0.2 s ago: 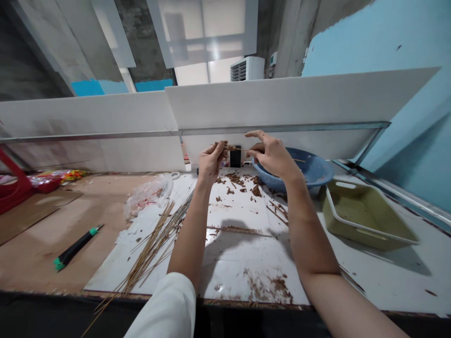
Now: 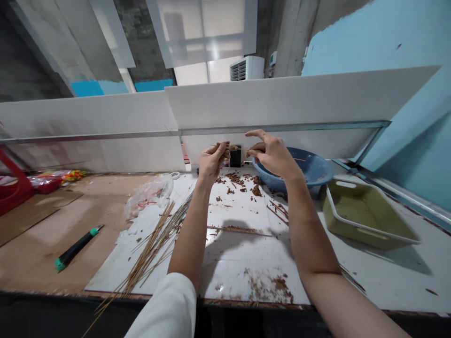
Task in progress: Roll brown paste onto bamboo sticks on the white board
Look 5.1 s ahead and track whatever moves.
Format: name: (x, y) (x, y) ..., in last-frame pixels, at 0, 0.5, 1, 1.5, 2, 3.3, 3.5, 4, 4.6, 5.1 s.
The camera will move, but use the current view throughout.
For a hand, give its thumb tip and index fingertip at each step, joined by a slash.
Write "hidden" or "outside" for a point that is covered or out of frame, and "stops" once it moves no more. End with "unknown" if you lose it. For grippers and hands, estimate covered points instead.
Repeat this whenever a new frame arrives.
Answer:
bamboo stick coated with brown paste: (235, 147) (236, 151) (233, 152) (233, 152) (232, 151) (244, 162) (244, 173) (240, 218) (229, 228) (227, 227)
left hand: (232, 140)/(231, 144) (234, 147)/(233, 148) (233, 144)/(231, 154) (233, 145)/(230, 152) (233, 143)/(230, 153) (243, 166)/(240, 168) (248, 178)/(244, 181) (235, 224)/(237, 213) (214, 242)/(221, 238) (215, 242)/(222, 240)
right hand: (242, 152)/(241, 137) (237, 158)/(237, 154) (231, 152)/(235, 161) (234, 156)/(235, 157) (230, 155)/(233, 157) (252, 148)/(255, 143) (248, 178)/(250, 182) (249, 220)/(244, 216) (238, 227)/(241, 211) (237, 224)/(243, 209)

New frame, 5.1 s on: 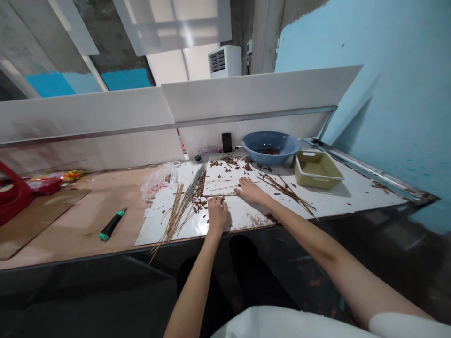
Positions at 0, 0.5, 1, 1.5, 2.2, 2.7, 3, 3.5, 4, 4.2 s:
bamboo stick coated with brown paste: (229, 194) (229, 196) (229, 195) (240, 194) (244, 193) stops
left hand: (222, 203)/(227, 202) (223, 203)/(228, 202) (223, 205)/(228, 202) (229, 201)/(231, 196) (243, 194)/(244, 193) (243, 192)/(244, 193) (243, 192)/(243, 191) (245, 199)/(245, 185) stops
right hand: (236, 192)/(238, 182) (234, 191)/(237, 181) (235, 191)/(236, 183) (251, 196)/(248, 190) (246, 193)/(245, 194) (245, 192)/(244, 193) (246, 192)/(245, 193) (240, 200)/(239, 187) (244, 196)/(239, 186) (245, 199)/(240, 190)

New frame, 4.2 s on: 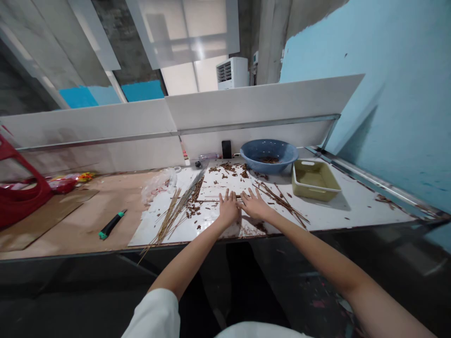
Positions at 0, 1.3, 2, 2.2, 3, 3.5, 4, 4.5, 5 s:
left hand: (237, 205)/(237, 192) (240, 200)/(238, 189) (235, 203)/(234, 192) (223, 201)/(225, 194) (234, 205)/(236, 192) (233, 205)/(234, 192) (233, 204)/(231, 190) (234, 207)/(232, 194) (233, 206)/(231, 195)
right hand: (238, 206)/(235, 197) (242, 199)/(235, 191) (248, 204)/(245, 194) (261, 194)/(257, 193) (234, 203)/(229, 195) (232, 201)/(230, 193) (232, 201)/(235, 191) (232, 206)/(235, 195) (235, 211)/(232, 201)

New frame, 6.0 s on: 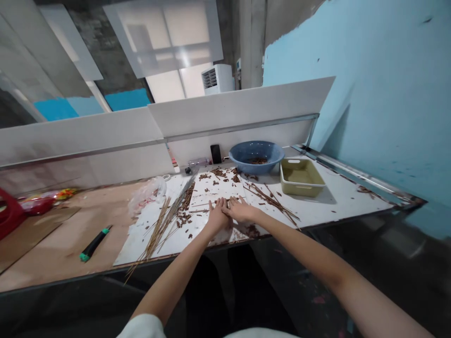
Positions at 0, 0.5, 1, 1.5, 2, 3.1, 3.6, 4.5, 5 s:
left hand: (228, 210)/(228, 197) (227, 208)/(227, 195) (225, 206)/(223, 194) (223, 206)/(221, 194) (231, 213)/(230, 198) (225, 209)/(223, 198) (223, 205)/(221, 196) (220, 210)/(218, 200) (217, 209)/(217, 199)
right hand: (229, 212)/(219, 202) (225, 210)/(220, 195) (222, 207)/(225, 193) (222, 204)/(228, 194) (222, 206)/(223, 198) (225, 210)/(227, 197) (227, 208)/(228, 196) (232, 213)/(230, 202) (234, 210)/(233, 199)

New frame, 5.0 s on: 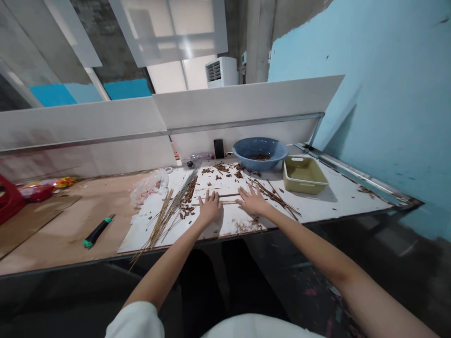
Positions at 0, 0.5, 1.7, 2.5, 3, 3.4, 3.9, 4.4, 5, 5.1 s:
left hand: (220, 204)/(220, 195) (233, 211)/(232, 195) (231, 210)/(228, 197) (229, 203)/(226, 194) (229, 206)/(225, 197) (229, 204)/(224, 195) (227, 206)/(223, 197) (225, 208)/(222, 199) (223, 208)/(221, 198) (220, 204)/(220, 194)
right hand: (237, 206)/(236, 195) (231, 207)/(225, 198) (231, 209)/(229, 197) (232, 205)/(231, 193) (233, 210)/(234, 197) stops

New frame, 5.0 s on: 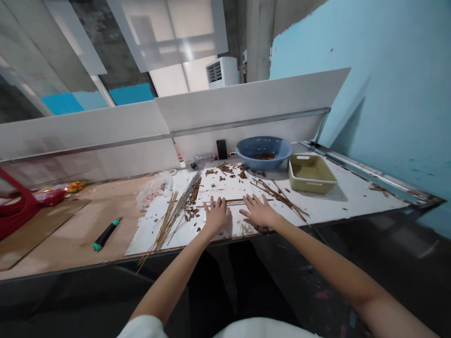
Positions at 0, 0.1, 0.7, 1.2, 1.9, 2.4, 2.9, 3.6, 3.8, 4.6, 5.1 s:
left hand: (228, 209)/(226, 199) (225, 204)/(224, 195) (222, 204)/(222, 200) (223, 201)/(225, 199) (225, 202)/(228, 202) (203, 202)/(206, 200) unknown
right hand: (240, 214)/(241, 200) (240, 208)/(241, 196) (243, 198)/(243, 200) (242, 200)/(240, 200) (244, 201)/(242, 203) (260, 198)/(260, 200) (267, 202)/(263, 196) (238, 196)/(240, 198) (235, 196)/(235, 195) (235, 205)/(234, 195) (235, 202)/(236, 192)

